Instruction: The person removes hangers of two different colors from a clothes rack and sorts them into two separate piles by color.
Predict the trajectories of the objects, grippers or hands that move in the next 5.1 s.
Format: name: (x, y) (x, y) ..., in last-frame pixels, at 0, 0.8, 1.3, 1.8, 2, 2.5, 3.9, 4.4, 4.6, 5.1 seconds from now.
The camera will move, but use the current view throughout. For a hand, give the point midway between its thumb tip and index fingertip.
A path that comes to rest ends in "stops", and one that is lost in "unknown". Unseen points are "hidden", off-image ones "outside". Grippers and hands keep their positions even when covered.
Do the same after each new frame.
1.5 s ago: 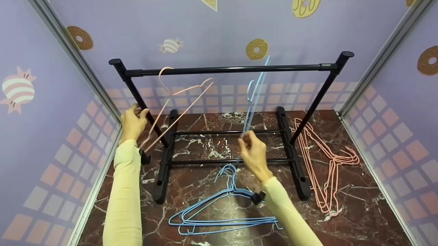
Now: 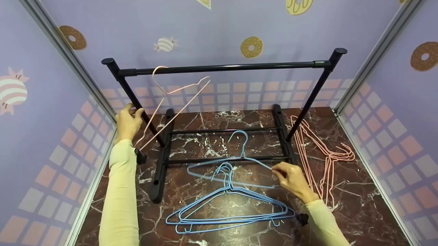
blue clothes hanger: (239, 171) (230, 203) stops
pink clothes hanger: (173, 105) (173, 105) (173, 105) (173, 105) (173, 105) (174, 105) (196, 92) (236, 123) (255, 128) (289, 141)
right hand: (271, 168) (259, 190) (258, 191) (245, 168) (222, 144) (162, 114) (210, 117) (256, 130) (274, 135) (307, 145)

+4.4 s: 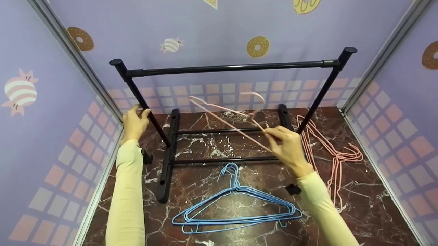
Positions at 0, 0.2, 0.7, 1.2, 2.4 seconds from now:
pink clothes hanger: (243, 124) (261, 129) (296, 142) (330, 132) (325, 155)
right hand: (263, 131) (281, 136) (315, 146) (331, 137) (330, 158)

